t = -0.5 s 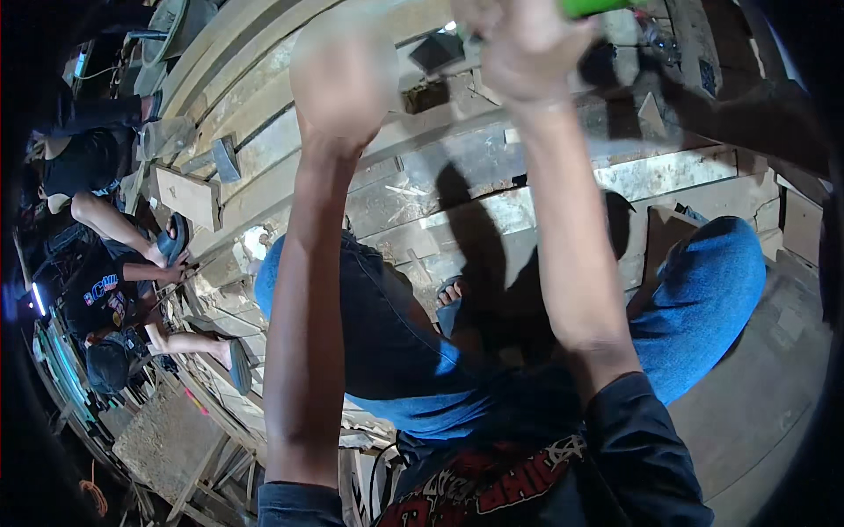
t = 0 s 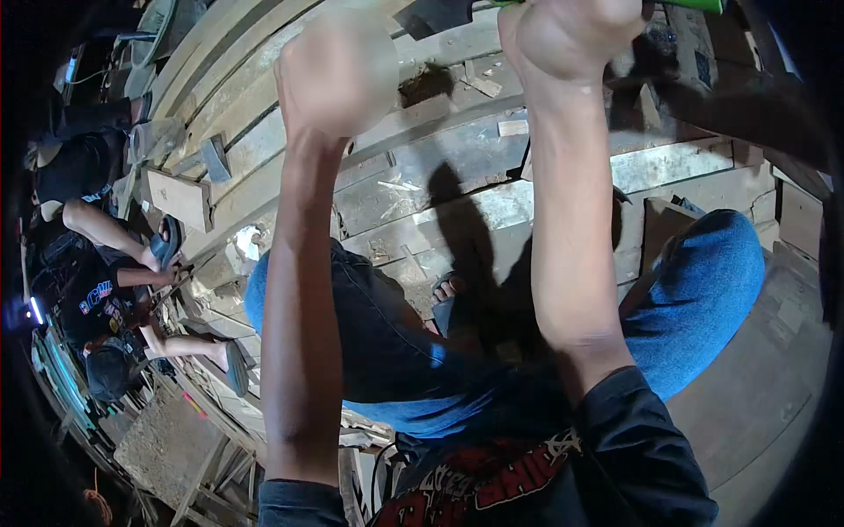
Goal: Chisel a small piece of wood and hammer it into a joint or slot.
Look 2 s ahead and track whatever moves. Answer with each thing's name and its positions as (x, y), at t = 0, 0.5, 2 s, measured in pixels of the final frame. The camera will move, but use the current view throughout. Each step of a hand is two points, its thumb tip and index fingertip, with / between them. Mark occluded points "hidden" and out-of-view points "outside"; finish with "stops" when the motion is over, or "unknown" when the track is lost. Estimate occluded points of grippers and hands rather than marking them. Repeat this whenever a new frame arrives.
green-handled chisel: (554, 5) (435, 36) (787, 147)
left hand: (339, 28)/(341, 73) (352, 33)/(347, 71) (392, 121)/(360, 139)
right hand: outside (387, 34)/(411, 45) (775, 107)/(747, 82)

